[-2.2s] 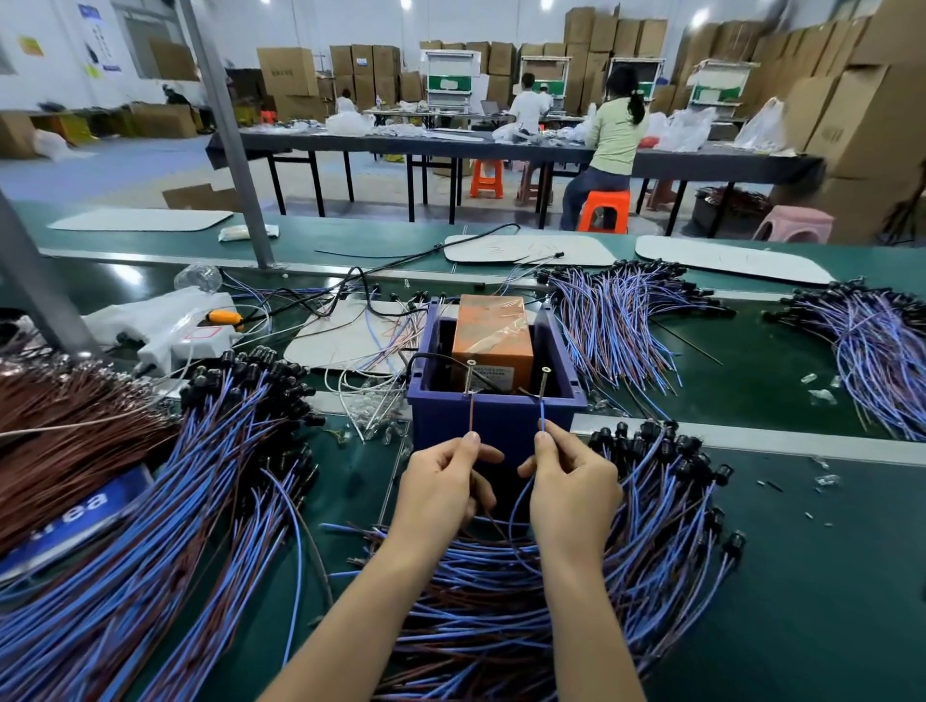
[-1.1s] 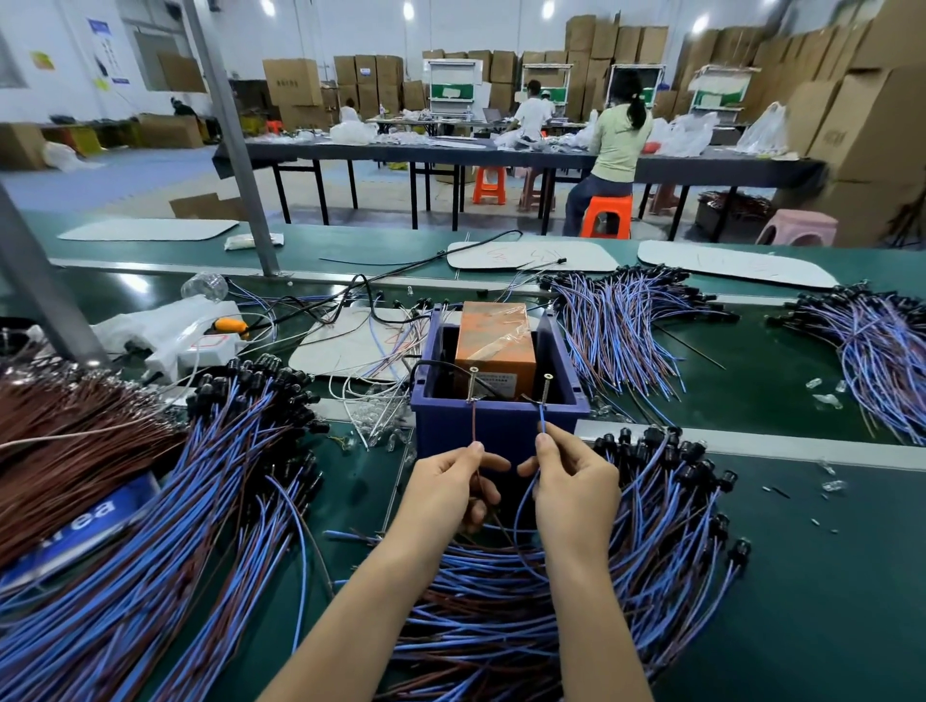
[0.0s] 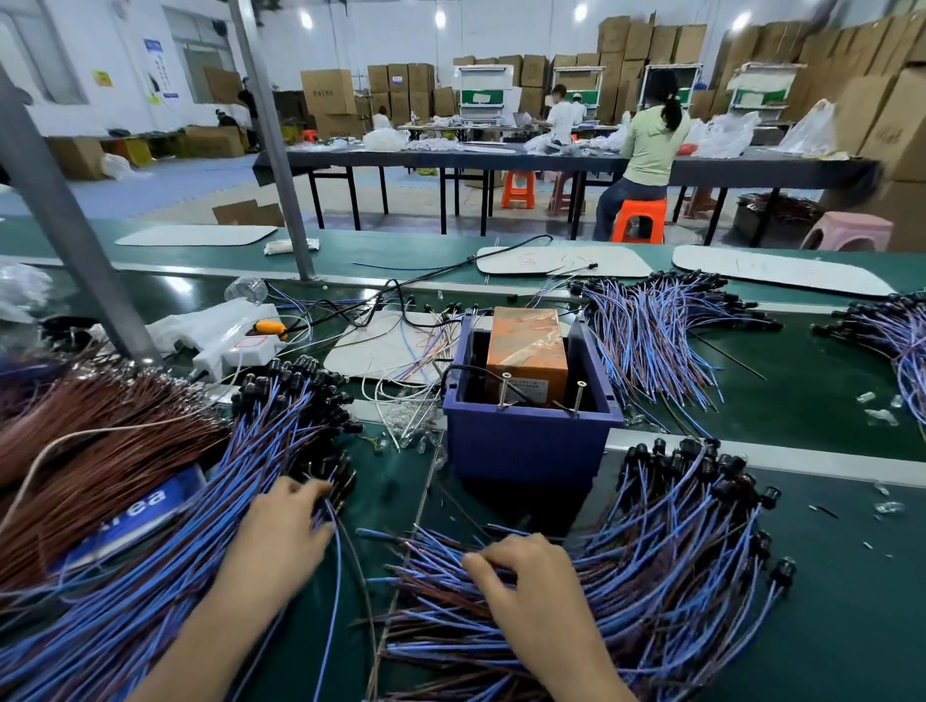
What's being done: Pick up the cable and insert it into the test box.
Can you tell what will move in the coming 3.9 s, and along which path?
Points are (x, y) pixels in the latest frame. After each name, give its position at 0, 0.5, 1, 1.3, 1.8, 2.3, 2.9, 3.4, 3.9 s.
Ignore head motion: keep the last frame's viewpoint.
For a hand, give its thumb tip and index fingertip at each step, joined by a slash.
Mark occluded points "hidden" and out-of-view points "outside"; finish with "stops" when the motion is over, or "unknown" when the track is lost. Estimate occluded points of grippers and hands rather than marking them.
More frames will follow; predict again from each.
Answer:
blue and brown cable with black bulb socket: (339, 576) (301, 588) (452, 601) (464, 573) (541, 512) (603, 494) (667, 498) (674, 494) (654, 531)
left hand: (334, 510)/(329, 473) (341, 479)/(326, 502) (507, 544)/(505, 544) (503, 559)/(506, 566) (374, 548)/(381, 555) (471, 501)/(476, 491) (554, 498)/(566, 490) (534, 477)/(542, 476) (503, 430)/(518, 441)
right hand: (459, 545)/(460, 573) (463, 544)/(460, 553) (539, 500)/(527, 517) (541, 521)/(530, 502) (695, 486)/(694, 470) (565, 494)/(650, 413) (541, 502)/(559, 501) (565, 505)/(567, 512) (552, 507)/(568, 441)

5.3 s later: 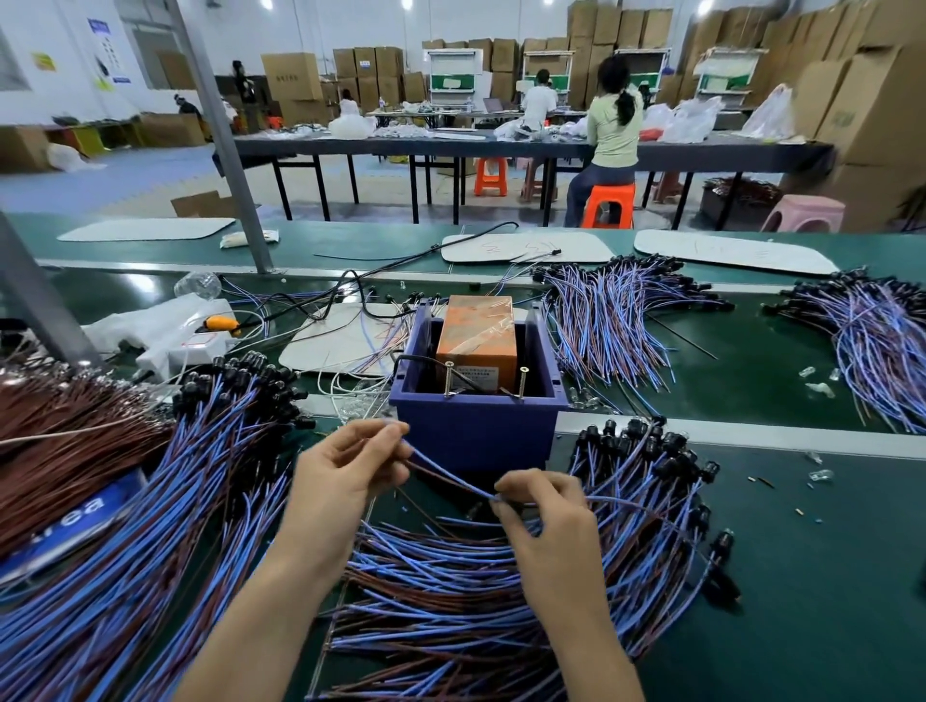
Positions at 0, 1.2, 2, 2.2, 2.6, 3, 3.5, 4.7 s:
blue and brown cable with black bulb socket: hidden (251, 596) (445, 539) (468, 532) (514, 560) (509, 536) (528, 553) (539, 535)
left hand: (399, 433)/(407, 431) (312, 512)/(312, 498) (444, 540)/(471, 517) (403, 550)/(422, 547) (357, 582)/(374, 581) (366, 522)/(375, 518) (473, 451)/(484, 441) (454, 429)/(465, 425)
right hand: (491, 504)/(486, 484) (571, 491)/(545, 462) (610, 464)/(579, 437) (610, 474)/(615, 440) (652, 486)/(654, 441) (589, 503)/(582, 456) (468, 498)/(445, 489) (490, 496)/(484, 454)

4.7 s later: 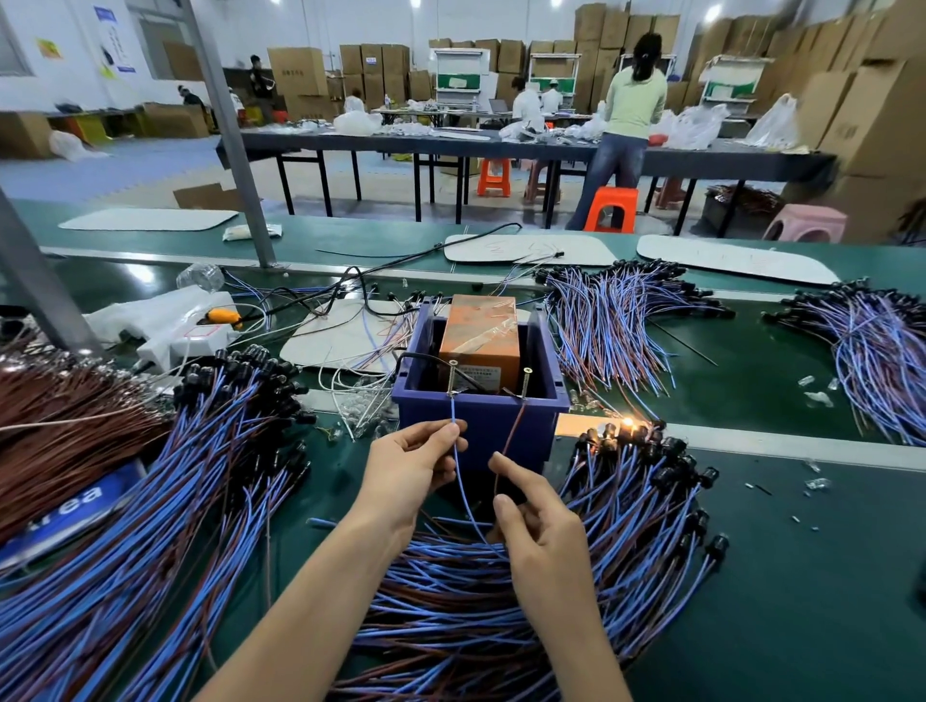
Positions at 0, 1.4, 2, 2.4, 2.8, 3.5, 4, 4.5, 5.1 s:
blue and brown cable with black bulb socket: hidden (257, 551) (529, 535) (518, 534) (551, 529) (566, 514) (559, 511) stops
left hand: (456, 428)/(466, 424) (314, 447)/(325, 433) (412, 560)/(415, 562) (365, 547)/(373, 544) (421, 522)/(436, 517) (468, 448)/(461, 446) (454, 435)/(452, 429) stops
right hand: (490, 495)/(486, 454) (459, 509)/(439, 499) (634, 489)/(643, 472) (552, 497)/(549, 485) (429, 524)/(427, 524) (512, 487)/(504, 484) (511, 490)/(511, 455) (520, 495)/(521, 456) (513, 491)/(522, 453)

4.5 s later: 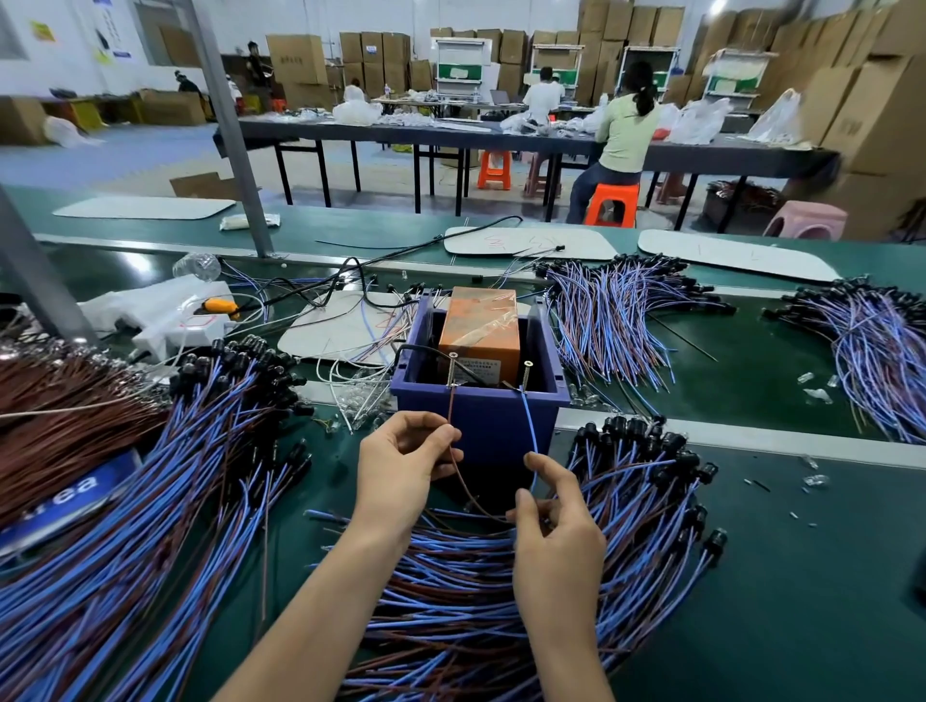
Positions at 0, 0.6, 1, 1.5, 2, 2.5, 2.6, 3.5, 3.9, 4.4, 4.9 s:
blue and brown cable with black bulb socket: hidden hidden hidden (229, 541) (417, 529) (494, 540) (492, 541) (521, 528) (518, 529) (524, 531) (523, 535)
left hand: (451, 429)/(449, 423) (446, 430)/(446, 424) (324, 475)/(334, 473) (267, 486)/(275, 448) (421, 532)/(420, 530) (331, 539)/(327, 548) (314, 522)/(314, 528) (480, 448)/(493, 444) (464, 481)/(479, 494) (453, 440)/(473, 452) (452, 460)/(471, 475)
right hand: (519, 488)/(521, 450) (512, 485)/(522, 447) (431, 522)/(416, 491) (409, 543)/(401, 554) (546, 474)/(522, 464) (629, 486)/(638, 466) (630, 487)/(639, 467) (486, 487)/(467, 464) (518, 480)/(508, 454) (511, 482)/(510, 444) (509, 486)/(507, 450)

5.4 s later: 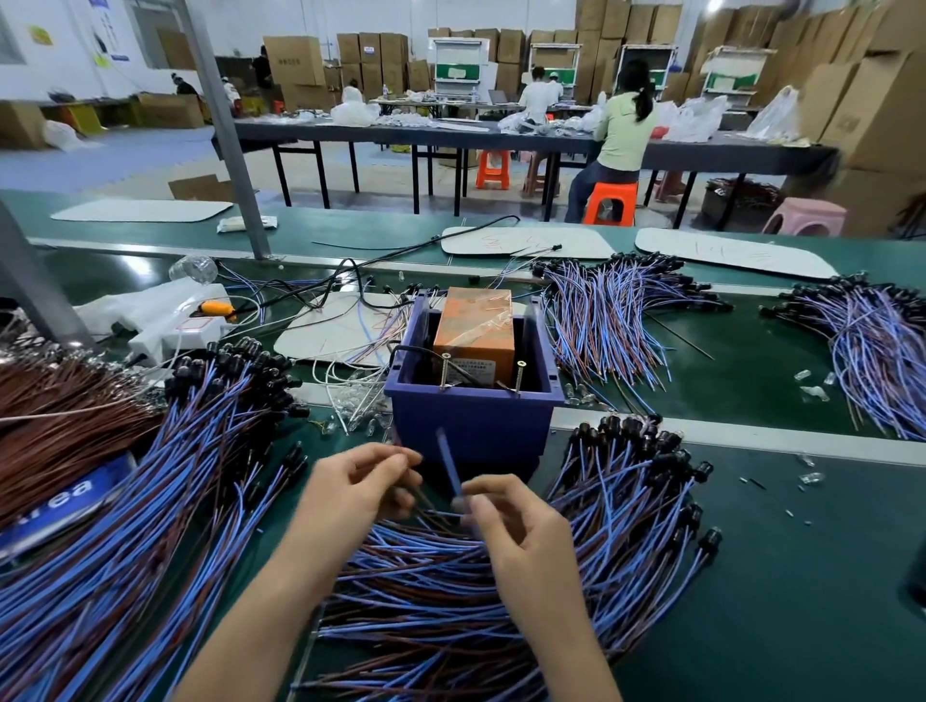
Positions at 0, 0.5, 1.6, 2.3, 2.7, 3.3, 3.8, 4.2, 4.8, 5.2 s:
blue and brown cable with black bulb socket: hidden (228, 563) (477, 513) (474, 557) (489, 580) (514, 576) (521, 574) (520, 575) (521, 572) (531, 569)
left hand: (402, 458)/(423, 461) (280, 498)/(277, 471) (346, 514)/(346, 526) (364, 474)/(361, 454) (420, 454)/(424, 455) (479, 450)/(488, 433) (448, 425)/(459, 417) (444, 425)/(457, 418) (447, 420)/(458, 413) (445, 422)/(460, 423)
right hand: (469, 497)/(454, 491) (436, 518)/(429, 521) (607, 484)/(618, 465) (537, 502)/(553, 468) (505, 467)/(510, 428) (475, 491)/(460, 464) (506, 479)/(496, 450) (486, 494)/(481, 459) (496, 488)/(489, 451) (512, 477)/(524, 437)

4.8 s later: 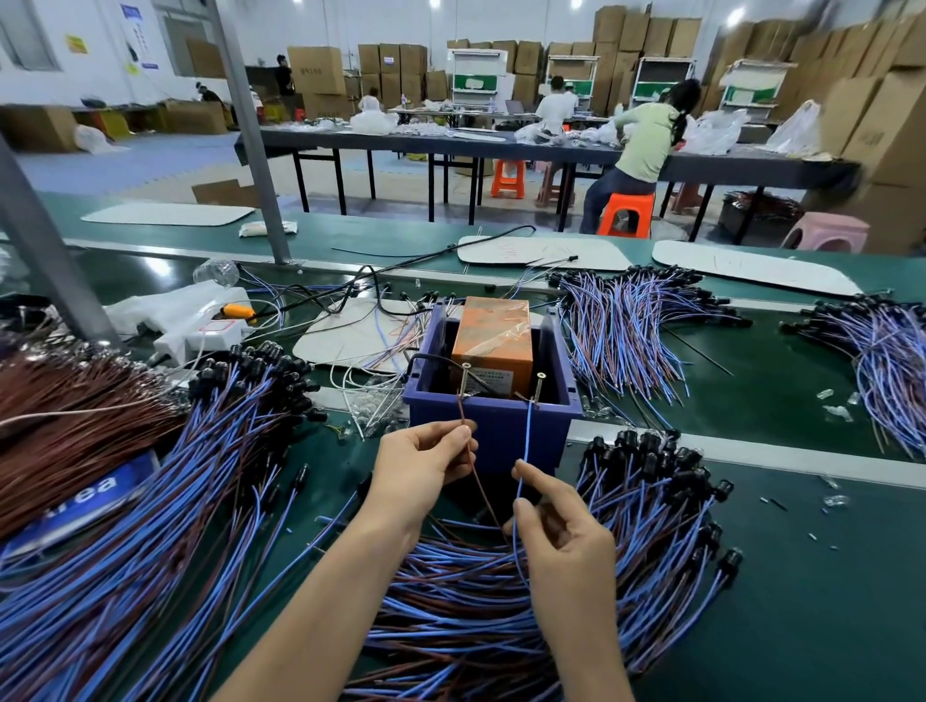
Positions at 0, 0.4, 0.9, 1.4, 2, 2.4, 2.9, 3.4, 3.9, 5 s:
blue and brown cable with black bulb socket: (268, 593) (268, 593) (268, 593) (268, 593) (332, 530) (442, 530) (479, 556) (510, 585) (528, 573) (538, 569)
left hand: (466, 430)/(477, 423) (464, 431)/(478, 433) (461, 424)/(478, 430) (284, 424)/(298, 421) (396, 490)/(402, 485) (424, 534)/(431, 534) (352, 527)/(347, 517) (470, 459)/(480, 443) (474, 439)/(481, 440) (453, 411)/(461, 417)
right hand: (514, 500)/(508, 463) (531, 489)/(544, 450) (547, 489)/(556, 460) (466, 525)/(455, 501) (462, 515)/(439, 500) (563, 486)/(552, 476) (601, 505)/(598, 474) (472, 495)/(451, 482) (514, 494)/(515, 463) (513, 473)/(521, 434)

